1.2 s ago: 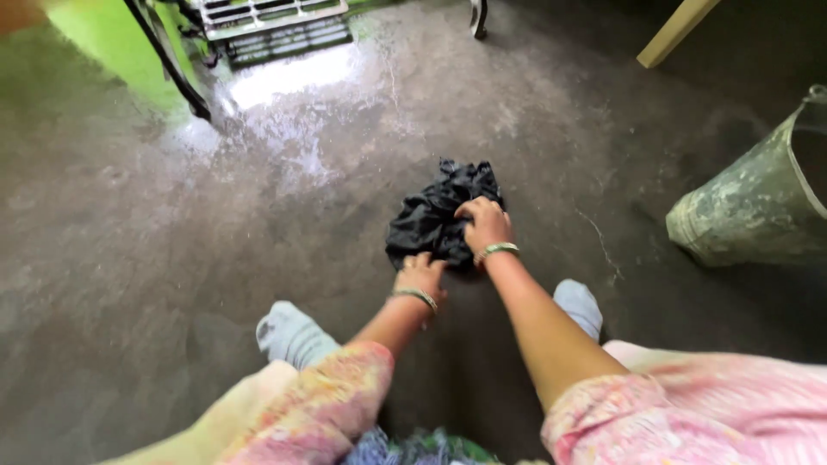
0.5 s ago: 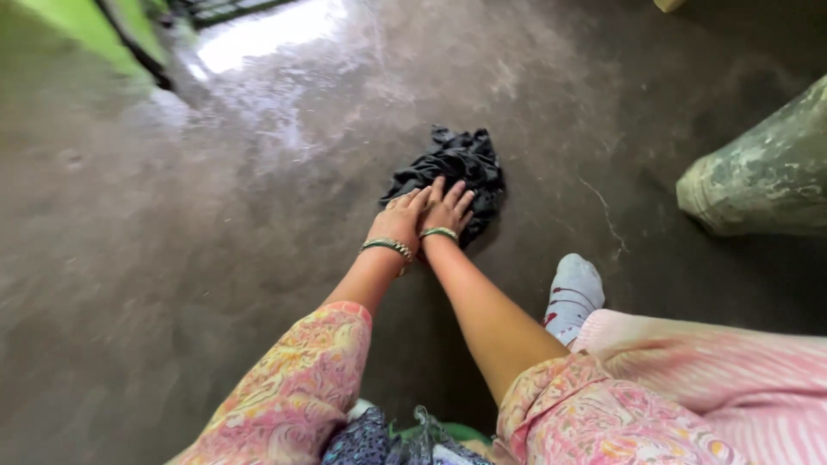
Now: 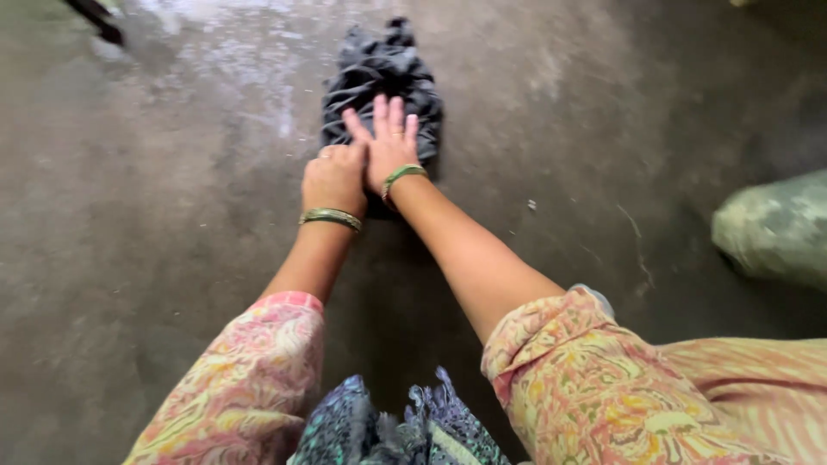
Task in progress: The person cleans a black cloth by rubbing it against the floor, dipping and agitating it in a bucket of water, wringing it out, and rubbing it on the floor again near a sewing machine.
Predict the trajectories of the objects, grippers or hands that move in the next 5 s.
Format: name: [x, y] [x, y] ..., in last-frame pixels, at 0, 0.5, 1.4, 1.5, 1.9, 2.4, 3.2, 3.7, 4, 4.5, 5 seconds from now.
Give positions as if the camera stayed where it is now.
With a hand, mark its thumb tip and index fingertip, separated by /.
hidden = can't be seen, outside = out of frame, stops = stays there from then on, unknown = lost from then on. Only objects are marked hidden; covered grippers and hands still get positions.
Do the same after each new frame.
black cloth: [381, 106] [288, 141] [164, 195] [158, 244] [274, 271] [454, 201] [505, 77] [357, 124] [413, 14] [628, 90] [594, 195]
left hand: [356, 174]/[361, 149] [309, 175]/[300, 173] [201, 238]/[171, 225] [208, 260]/[164, 253] [344, 295]/[319, 267] [479, 234]/[469, 192] [491, 113]/[487, 76] [332, 137]/[314, 124] [417, 80]/[408, 50] [545, 157]/[539, 129] [532, 176]/[522, 156]
right hand: [352, 147]/[348, 105] [313, 196]/[304, 163] [209, 250]/[177, 233] [225, 277]/[179, 268] [359, 307]/[328, 293] [493, 248]/[480, 210] [482, 137]/[490, 100] [339, 204]/[324, 172] [417, 79]/[415, 52] [601, 147]/[634, 127] [565, 164]/[555, 184]

